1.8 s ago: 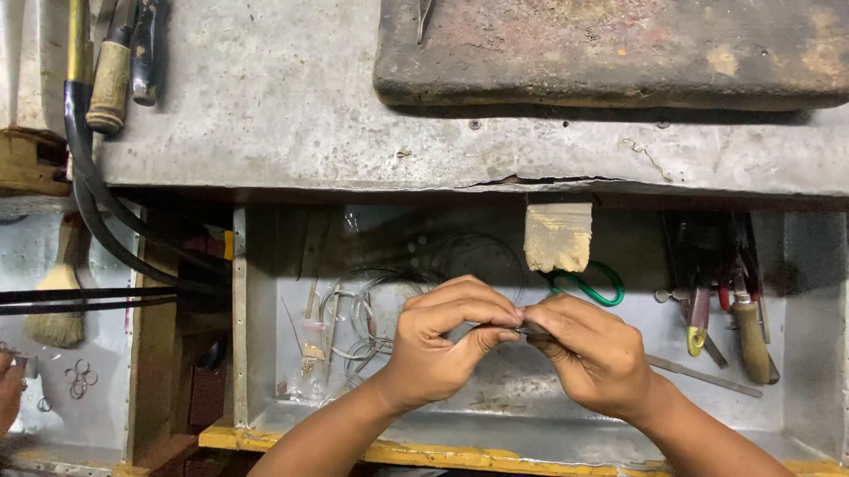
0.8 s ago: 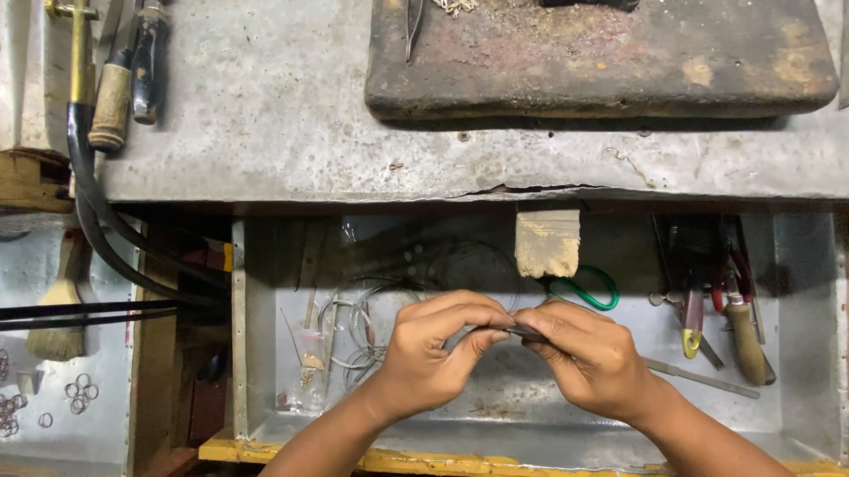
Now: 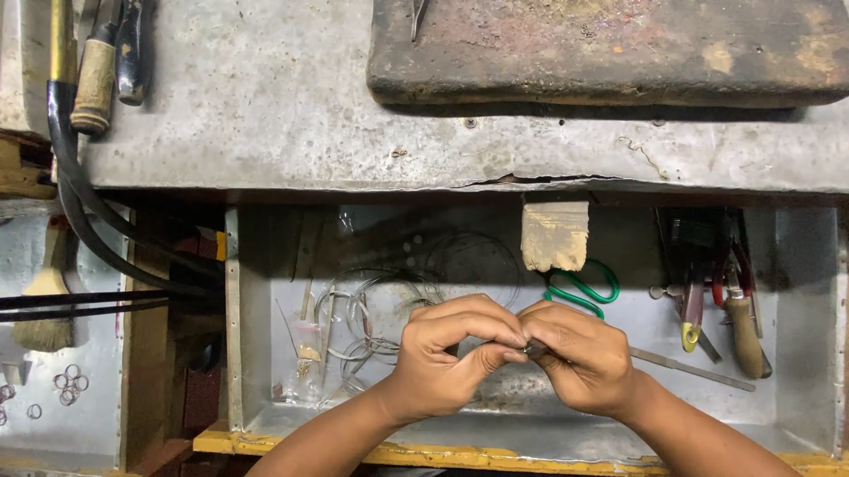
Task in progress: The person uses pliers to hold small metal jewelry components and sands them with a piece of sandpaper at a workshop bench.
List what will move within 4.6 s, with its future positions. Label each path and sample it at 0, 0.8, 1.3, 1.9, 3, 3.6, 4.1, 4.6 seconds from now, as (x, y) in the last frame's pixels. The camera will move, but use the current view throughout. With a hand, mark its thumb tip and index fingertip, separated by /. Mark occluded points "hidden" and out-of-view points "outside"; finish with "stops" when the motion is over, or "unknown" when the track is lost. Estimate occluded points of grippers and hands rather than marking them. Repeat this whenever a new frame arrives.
red-handled pliers: (537, 348) (542, 360) (553, 338) (595, 280) (591, 281) (588, 292) (567, 344) (562, 344)
small metal wire ring: (525, 348) (531, 363) (551, 322) (574, 275) (569, 275) (573, 287) (555, 345) (548, 339)
left hand: (523, 352)/(522, 344) (524, 368)/(529, 359) (527, 365)/(528, 338) (597, 307)/(572, 287) (578, 284)/(574, 285) (580, 302)/(571, 280) (559, 357)/(558, 335) (555, 350)/(556, 339)
right hand: (520, 344)/(516, 332) (542, 339)/(527, 334) (553, 322)/(535, 323) (587, 316)/(597, 250) (606, 275)/(599, 258) (583, 288)/(591, 270) (552, 340)/(547, 329) (550, 351)/(545, 319)

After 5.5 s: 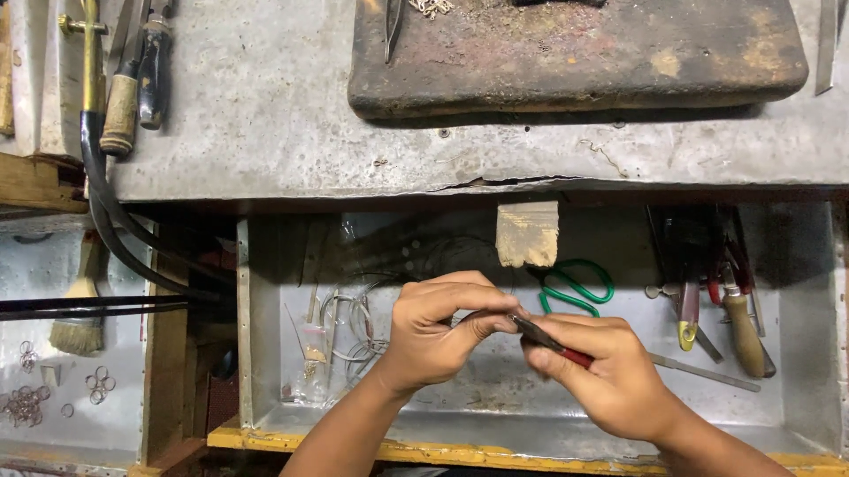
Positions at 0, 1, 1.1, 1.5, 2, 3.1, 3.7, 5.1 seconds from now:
red-handled pliers: (547, 341) (547, 321) (545, 320) (552, 312) (558, 327) (545, 313) (556, 307) (534, 328)
small metal wire ring: (513, 315) (517, 315) (516, 314) (532, 300) (538, 317) (524, 301) (538, 295) (508, 319)
tiny metal jewelry component: (379, 162) (379, 162) (379, 162) (368, 155) (483, 292) hidden hidden hidden
left hand: (517, 322)/(517, 304) (514, 312)/(519, 314) (515, 314)/(521, 311) (371, 163)/(362, 153) (476, 294)/(477, 297) (490, 292)/(495, 271) (495, 324)/(475, 336) (509, 332)/(506, 314)
right hand: (529, 353)/(513, 340) (592, 302)/(550, 290) (593, 304)/(548, 293) (552, 310)/(547, 292) (551, 326)/(549, 304) (541, 314)/(537, 293) (550, 311)/(549, 291) (541, 321)/(532, 305)

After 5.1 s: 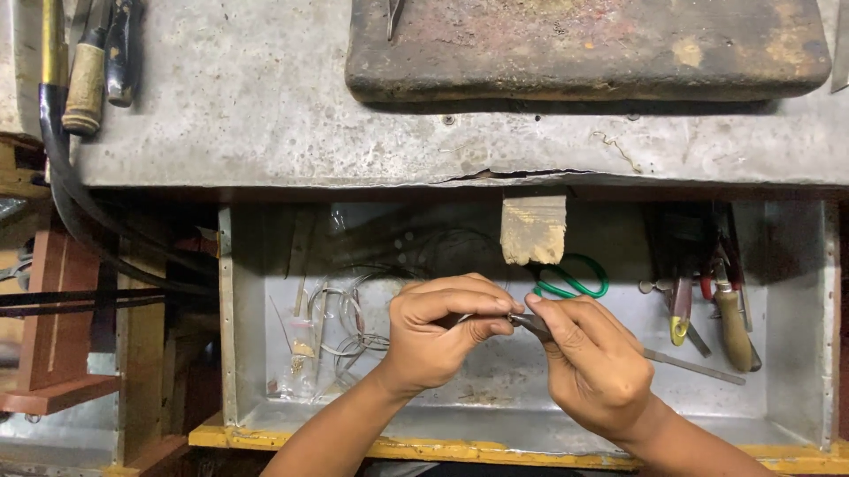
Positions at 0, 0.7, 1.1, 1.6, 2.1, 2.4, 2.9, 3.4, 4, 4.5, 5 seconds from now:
left hand: (513, 330)/(510, 311) (513, 322)/(507, 304) (513, 317)/(504, 303) (509, 316)/(505, 303) (510, 312)/(505, 300) (511, 311)/(507, 300) (507, 306)/(509, 298) (505, 308)/(504, 301) (510, 308)/(506, 289) (509, 310)/(504, 301) (508, 311)/(502, 308)
right hand: (542, 318)/(535, 302) (550, 314)/(538, 297) (538, 319)/(534, 296) (538, 319)/(533, 297) (536, 323)/(534, 298) (537, 322)/(533, 297) (539, 321)/(533, 297) (532, 336)/(522, 304) stops

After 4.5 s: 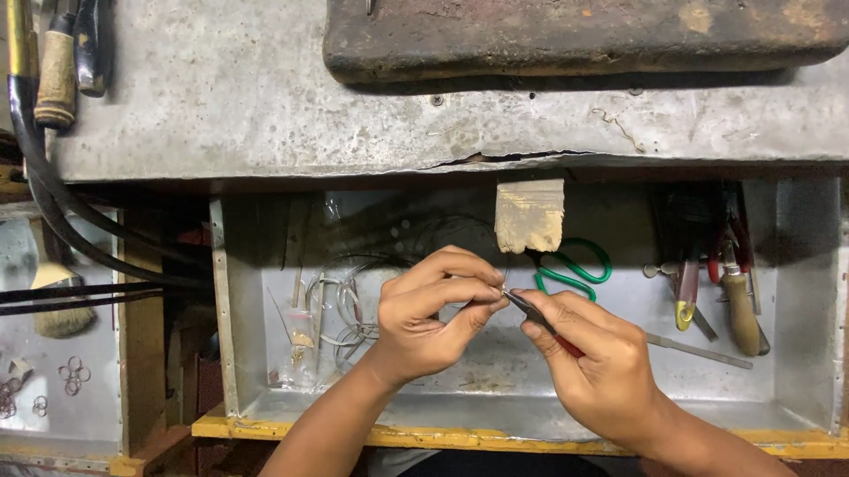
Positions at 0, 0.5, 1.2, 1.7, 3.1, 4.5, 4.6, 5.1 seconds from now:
red-handled pliers: (536, 315) (533, 315) (536, 321) (537, 321) (533, 355) (569, 335) (566, 336) (553, 338)
small metal wire ring: (503, 291) (501, 294) (503, 296) (502, 293) (497, 321) (509, 342) stops
left hand: (504, 303)/(498, 294) (502, 303)/(496, 300) (504, 306)/(496, 299) (503, 303)/(495, 297) (490, 316)/(488, 321) (508, 339)/(499, 305) (513, 341)/(506, 295) (512, 345)/(512, 292)
right hand: (527, 325)/(520, 290) (528, 325)/(518, 294) (528, 335)/(519, 296) (527, 334)/(521, 298) (530, 375)/(493, 363) (533, 348)/(527, 327) (528, 346)/(521, 328) (516, 349)/(514, 332)

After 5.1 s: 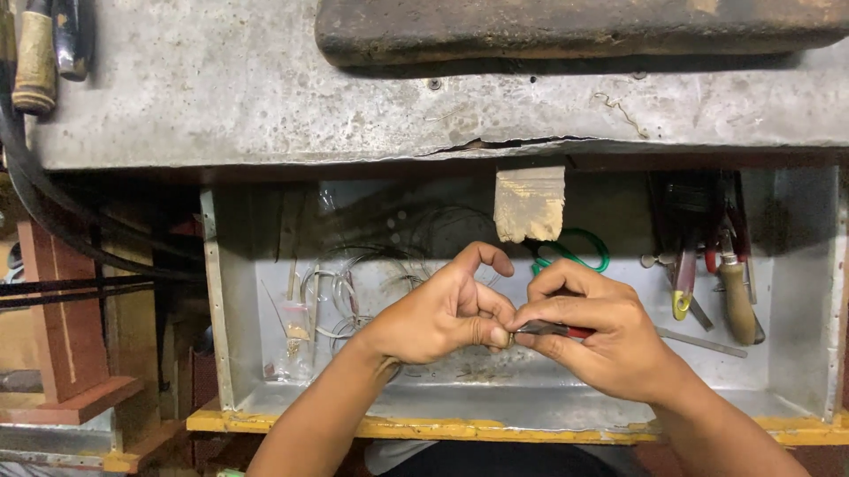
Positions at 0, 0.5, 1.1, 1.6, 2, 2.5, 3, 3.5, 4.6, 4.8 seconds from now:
red-handled pliers: (550, 329) (545, 343) (571, 306) (564, 306) (533, 308) (532, 310) (535, 315) (540, 326) (532, 318) (529, 315)
small metal wire ring: (511, 337) (514, 349) (534, 309) (499, 285) (500, 288) (502, 291) (503, 295) (506, 303) (500, 294) (498, 291)
left hand: (510, 336)/(509, 282) (507, 351)/(519, 291) (522, 318)/(533, 306) (485, 286)/(486, 282) (492, 293)/(490, 289) (495, 293)/(496, 290) (498, 298)/(501, 290) (499, 310)/(502, 304) (496, 300)/(499, 293) (494, 299)/(497, 291)
right hand: (514, 340)/(512, 323) (523, 340)/(514, 343) (542, 307)/(538, 298) (554, 328)/(525, 298) (533, 328)/(523, 297) (533, 331)/(523, 300) (539, 338)/(524, 308) (547, 351)/(519, 339) (537, 338)/(528, 305) (536, 331)/(526, 306)

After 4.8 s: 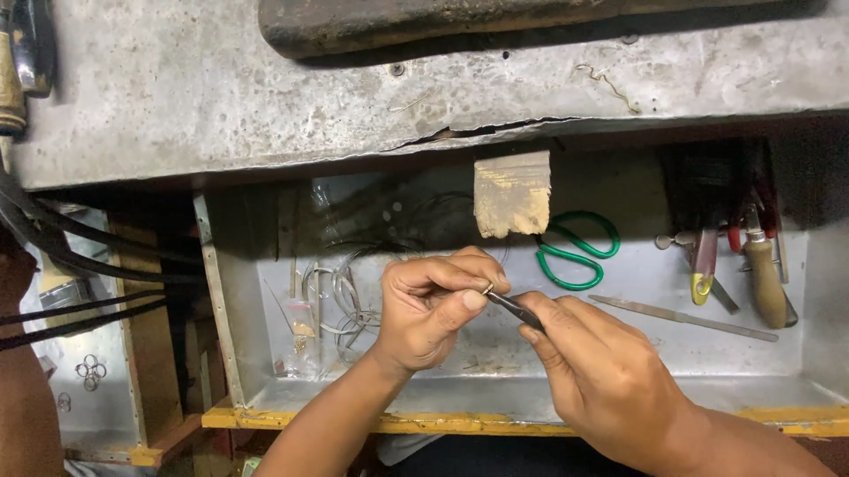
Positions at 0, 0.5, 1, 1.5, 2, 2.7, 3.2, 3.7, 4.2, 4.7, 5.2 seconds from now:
red-handled pliers: (523, 313) (524, 313) (524, 313) (510, 324) (496, 334) (490, 331) (481, 330) (499, 331) (546, 329) (536, 348) (475, 364)
small metal wire ring: (487, 289) (488, 288) (490, 286) (472, 295) (457, 298) (453, 297) (449, 296) (443, 300) (482, 309) (478, 321) (426, 321)
left hand: (480, 299)/(483, 290) (485, 301)/(484, 291) (487, 298)/(484, 291) (465, 307)/(463, 299) (448, 311)/(447, 300) (447, 313)/(437, 308) (447, 313)/(435, 304) (443, 318)/(441, 307) (472, 330)/(470, 324) (465, 319)/(473, 315) (412, 311)/(428, 313)
right hand: (530, 329)/(518, 303) (532, 324)/(524, 301) (529, 326)/(522, 298) (519, 342)/(511, 305) (511, 356)/(501, 314) (513, 350)/(501, 310) (494, 344)/(491, 312) (496, 345)/(497, 311) (494, 310)/(504, 301) (496, 323)/(499, 315) (464, 383)/(434, 378)

